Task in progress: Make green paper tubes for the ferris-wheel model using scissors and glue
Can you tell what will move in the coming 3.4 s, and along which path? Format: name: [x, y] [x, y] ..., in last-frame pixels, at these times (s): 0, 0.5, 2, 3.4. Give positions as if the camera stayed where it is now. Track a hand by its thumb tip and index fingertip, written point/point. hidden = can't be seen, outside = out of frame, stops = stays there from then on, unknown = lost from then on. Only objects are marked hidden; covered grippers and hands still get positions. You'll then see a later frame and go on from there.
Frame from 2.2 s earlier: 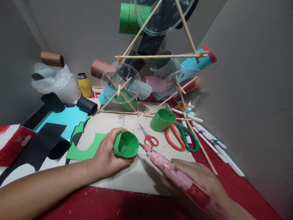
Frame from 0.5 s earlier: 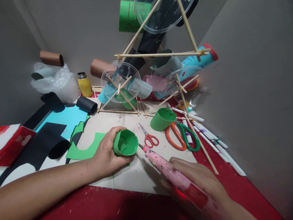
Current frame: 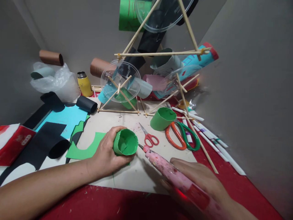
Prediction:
pink glue gun: [181, 182] hidden hidden [175, 195]

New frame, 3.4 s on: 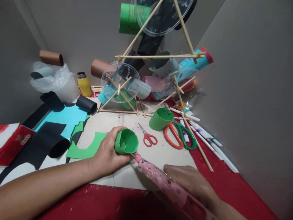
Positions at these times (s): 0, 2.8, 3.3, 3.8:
green paper tube: [126, 142] [130, 148] [130, 147] [129, 145]
right hand: [163, 177]/[174, 194] [153, 190]/[147, 186] [154, 191]/[145, 180] [155, 193]/[145, 182]

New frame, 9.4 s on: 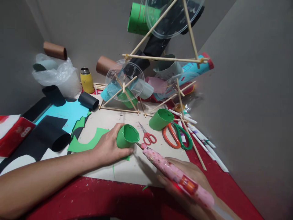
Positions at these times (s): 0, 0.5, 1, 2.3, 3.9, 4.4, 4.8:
green paper tube: [128, 136] [128, 136] [125, 132] [124, 141] [144, 141] [117, 136] [114, 141]
pink glue gun: [176, 175] [176, 173] hidden [212, 166] hidden hidden hidden
green paper sheet with cutouts: [89, 144] [89, 144] [89, 144] [89, 144] [111, 147] [91, 154] [91, 154]
left hand: [133, 150]/[128, 130] [133, 149]/[128, 130] [132, 145]/[125, 130] [136, 144]/[135, 140] [101, 169]/[102, 163] [94, 130]/[97, 128] [104, 148]/[115, 147]

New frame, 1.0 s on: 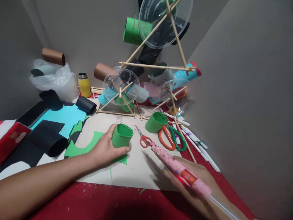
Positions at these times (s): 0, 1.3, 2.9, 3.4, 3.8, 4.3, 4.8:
green paper tube: [122, 136] [121, 144] [140, 144] [115, 139] [112, 145] [100, 142] [109, 137]
green paper sheet with cutouts: [87, 147] [87, 147] [108, 150] [90, 158] [90, 158] [90, 158] [89, 160]
left hand: [129, 148]/[123, 134] [133, 147]/[132, 143] [99, 173]/[100, 167] [92, 134]/[95, 131] [102, 151]/[113, 150] [100, 138]/[104, 142] [90, 140]/[92, 144]

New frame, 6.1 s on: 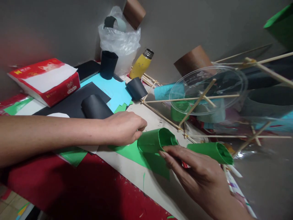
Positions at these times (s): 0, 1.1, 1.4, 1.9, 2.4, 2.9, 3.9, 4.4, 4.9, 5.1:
green paper tube: [157, 141] [162, 141] [168, 143] [163, 142] [164, 142] [155, 141] hidden hidden [159, 182] [158, 182]
green paper sheet with cutouts: [135, 153] [145, 156] [145, 156] [145, 156] [145, 156] [145, 156] [165, 161] [166, 164] [130, 192] [128, 188]
left hand: [138, 132]/[136, 136] [160, 132]/[165, 129] [162, 146]/[184, 146] [157, 144]/[154, 146] [161, 146]/[153, 147] [162, 111]/[158, 113] [147, 149]/[141, 158] [148, 161]/[142, 164] [138, 158]/[140, 166] [138, 156]/[141, 164]
right hand: [164, 152]/[160, 156] [172, 153]/[166, 145] [172, 134]/[168, 126] [165, 130]/[161, 133] [166, 131]/[161, 136] [164, 133]/[162, 138] unknown

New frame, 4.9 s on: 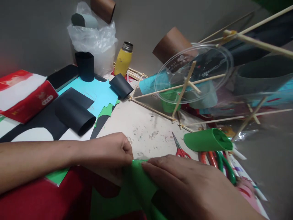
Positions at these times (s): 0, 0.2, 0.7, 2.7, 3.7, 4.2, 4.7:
green paper sheet with cutouts: [121, 203] [118, 200] [120, 205] hidden [143, 206] [143, 207] [138, 199]
left hand: [126, 164]/[129, 173] [125, 162]/[128, 171] [122, 163]/[131, 159] unknown
right hand: [156, 178]/[149, 186] [158, 177]/[154, 188] [161, 179]/[149, 184] [154, 169]/[136, 175] [146, 171]/[135, 184] [148, 175]/[133, 167] [145, 204]/[144, 199]

